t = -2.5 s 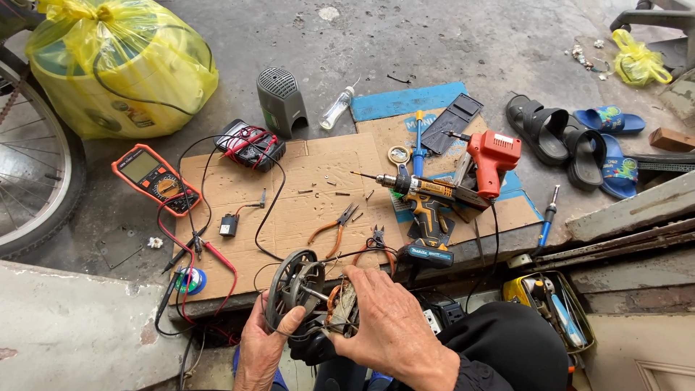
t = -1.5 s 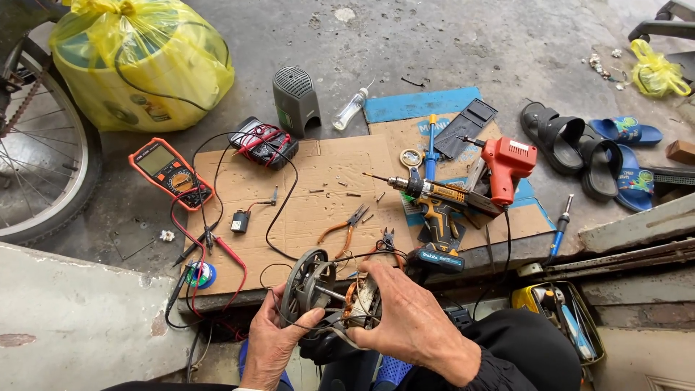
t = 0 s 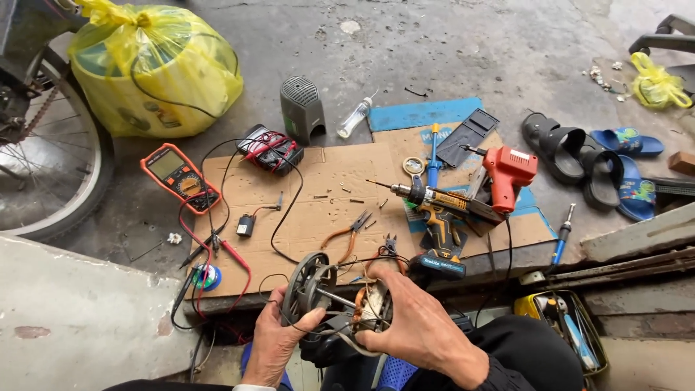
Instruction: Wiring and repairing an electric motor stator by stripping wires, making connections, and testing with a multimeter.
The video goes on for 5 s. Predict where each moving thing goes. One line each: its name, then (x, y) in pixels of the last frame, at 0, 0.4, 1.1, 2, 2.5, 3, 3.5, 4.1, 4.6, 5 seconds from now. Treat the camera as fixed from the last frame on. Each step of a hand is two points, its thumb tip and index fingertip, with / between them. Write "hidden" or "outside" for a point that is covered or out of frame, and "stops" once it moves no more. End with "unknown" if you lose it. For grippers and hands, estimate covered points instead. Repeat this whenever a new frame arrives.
round grey motor end cover: (306, 289) (306, 296) (300, 291) (303, 289) (309, 276) (315, 269) (315, 264) (320, 265) (317, 266) (314, 260)
copper-wound motor stator: (370, 307) (374, 314) (365, 312) (364, 303) (366, 286) (371, 285) (371, 281) (375, 285) stops
white sleeved motor cable: (350, 341) (348, 347) (338, 342) (340, 337) (347, 320) (351, 316) (350, 312) stops
left hand: (322, 310)/(304, 291) (321, 311)/(306, 294) (315, 309)/(304, 298) (314, 312)/(268, 279) (331, 327)/(327, 305) (330, 305)/(326, 308) (329, 303)/(328, 295) (336, 295)/(327, 300) (301, 294)/(278, 286) (318, 269)/(314, 262)
right hand: (362, 335)/(364, 276) (363, 339)/(366, 277) (353, 346)/(363, 283) (355, 334)/(359, 276) (354, 315)/(365, 261) (355, 312)/(372, 259) (357, 307)/(372, 252) (362, 311)/(377, 255) stops

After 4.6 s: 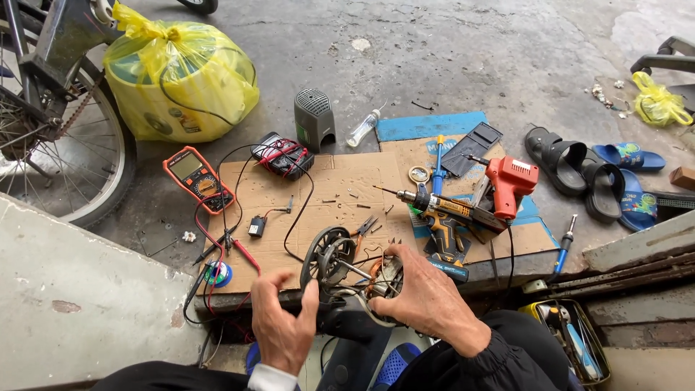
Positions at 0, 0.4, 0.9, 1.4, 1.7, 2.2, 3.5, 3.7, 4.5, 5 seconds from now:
round grey motor end cover: (327, 258) (324, 255) (308, 250) (303, 254) (301, 254) (302, 261) (308, 252) (307, 251) (303, 250) (304, 239)
copper-wound motor stator: (384, 279) (384, 277) (379, 270) (363, 256) (357, 249) (351, 247) (364, 244) (364, 245) (363, 235) (341, 202)
rear motor housing with rotor shaft: hidden hidden (389, 288) (374, 278) (372, 269) (365, 269) (376, 268) (376, 266) (359, 225) (352, 204)
white sleeved motor cable: (359, 299) (360, 302) (337, 282) (323, 271) (320, 264) (319, 267) (332, 260) (332, 262) (325, 261) (317, 241)
left hand: (312, 285)/(290, 277) (327, 263)/(323, 257) (307, 258)/(303, 250) (305, 258)/(287, 250) (305, 281)/(308, 275) (317, 295)/(311, 293) (319, 286)/(313, 280) (315, 282)/(312, 283) (313, 275)/(304, 279) (303, 230)/(298, 229)
right hand: (371, 303)/(384, 254) (370, 302)/(388, 252) (364, 267)/(392, 244) (349, 249)/(378, 234) (345, 243)/(369, 230) (335, 243)/(358, 226) (351, 240)/(374, 225) (351, 241)/(374, 226) (348, 244)/(365, 221) (334, 220)/(340, 185)

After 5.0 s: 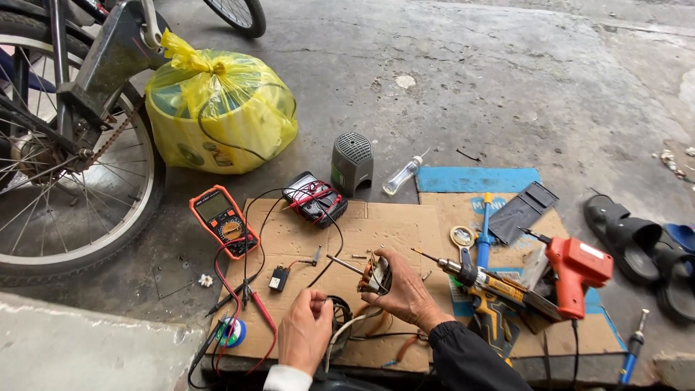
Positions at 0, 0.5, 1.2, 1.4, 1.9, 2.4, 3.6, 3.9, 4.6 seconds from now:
copper-wound motor stator: (375, 274) (374, 270) (368, 265) (367, 266) (367, 270) (368, 271) (391, 291) (404, 305) (410, 316)
rear motor housing with rotor shaft: (387, 278) (388, 273) (379, 269) (383, 271) (385, 276) (389, 276) (412, 305) hidden hidden
white sleeved motor cable: (345, 327) (348, 320) (345, 321) (343, 321) (343, 320) (344, 321) (339, 344) stops
left hand: (329, 303)/(324, 301) (372, 271)/(345, 261) (376, 264)/(372, 266) (377, 263)/(370, 269) (373, 254)/(371, 268) (375, 253)/(373, 267) (409, 293)/(368, 274) (422, 319)/(382, 277) (429, 333)/(392, 285)
right hand: (365, 295)/(375, 252) (363, 292)/(382, 249) (360, 289)/(373, 239) (373, 298)/(379, 241) (378, 293)/(378, 248) (382, 297)/(385, 251) (396, 322)/(413, 278) (403, 326)/(416, 291) (443, 328)/(439, 301)

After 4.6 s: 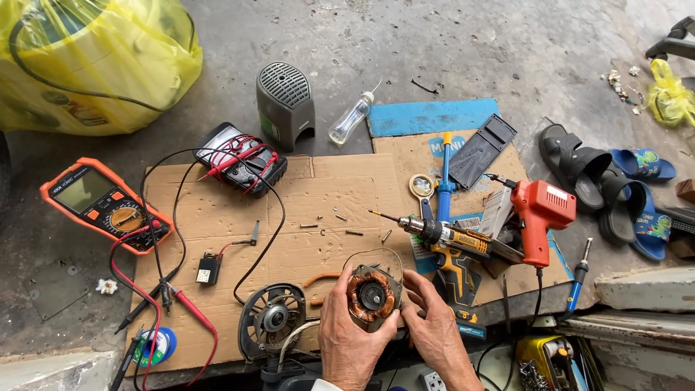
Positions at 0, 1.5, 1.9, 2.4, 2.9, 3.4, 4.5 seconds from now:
copper-wound motor stator: (372, 296) (378, 299) (380, 300) (379, 300) (377, 302) (377, 298) (345, 263)
left hand: (396, 315)/(348, 265) (399, 311)/(366, 270) (391, 322)/(367, 271) (390, 322)/(362, 269) (393, 319)/(359, 274) (390, 318)/(363, 272) (357, 264)/(317, 241)
right hand: (409, 302)/(402, 271) (385, 306)/(385, 301) (388, 306)/(388, 300) (388, 308)/(389, 302) (383, 314)/(384, 308) (386, 310)/(385, 303) (357, 312)/(377, 256)

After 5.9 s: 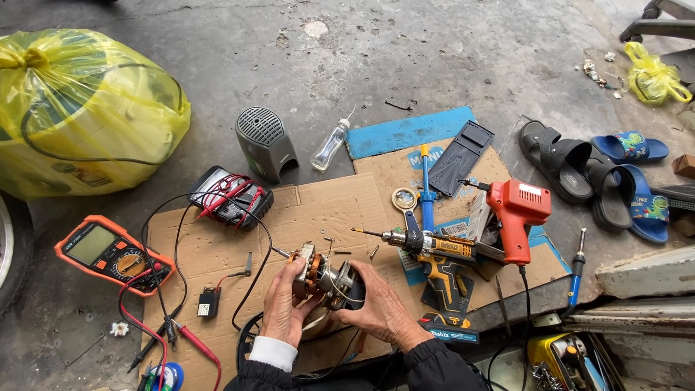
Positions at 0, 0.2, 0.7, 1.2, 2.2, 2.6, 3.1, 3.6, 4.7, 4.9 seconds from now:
copper-wound motor stator: (309, 272) (307, 272) (301, 273) (301, 275) (297, 276) (296, 287) (303, 288) (302, 289) (304, 287) (307, 285)
rear motor housing with rotor shaft: (344, 286) (345, 288) (344, 289) (345, 291) (336, 285) (335, 294) (335, 313) (336, 313) (345, 304) (344, 302)
white sleeved motor cable: (315, 323) (315, 323) (315, 323) (315, 323) (315, 330) (315, 332) (319, 342) (311, 343) (308, 351) (308, 351)
left hand: (300, 260)/(301, 260) (298, 258)/(295, 260) (292, 259)/(292, 260) (291, 259)/(295, 261) (311, 299)/(290, 287) (305, 347)/(304, 355) (320, 340)/(318, 348) (308, 356)/(302, 358) (271, 283)/(276, 272) (279, 287)/(289, 276)
right hand: (332, 314)/(347, 263) (334, 317)/(349, 265) (331, 318)/(348, 264) (335, 321)/(350, 267) (328, 311)/(341, 263) (323, 314)/(341, 269) (319, 333)/(351, 294) (320, 335)/(353, 291) (332, 327)/(352, 283) (331, 324)/(349, 280)

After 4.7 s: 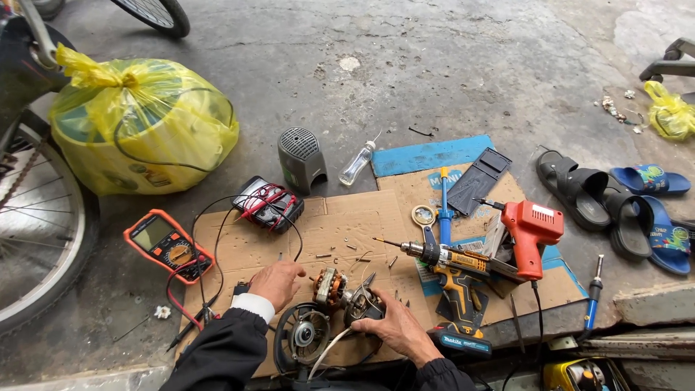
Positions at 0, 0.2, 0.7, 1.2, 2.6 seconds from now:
left hand: (297, 285)/(302, 275) (304, 289)/(314, 280) (302, 284)/(312, 284) (292, 284)/(300, 291) (286, 280)/(299, 283)
right hand: (353, 323)/(373, 287) (352, 320)/(369, 285) (355, 320)/(367, 283) (358, 322)/(368, 283) (376, 324)/(380, 281)

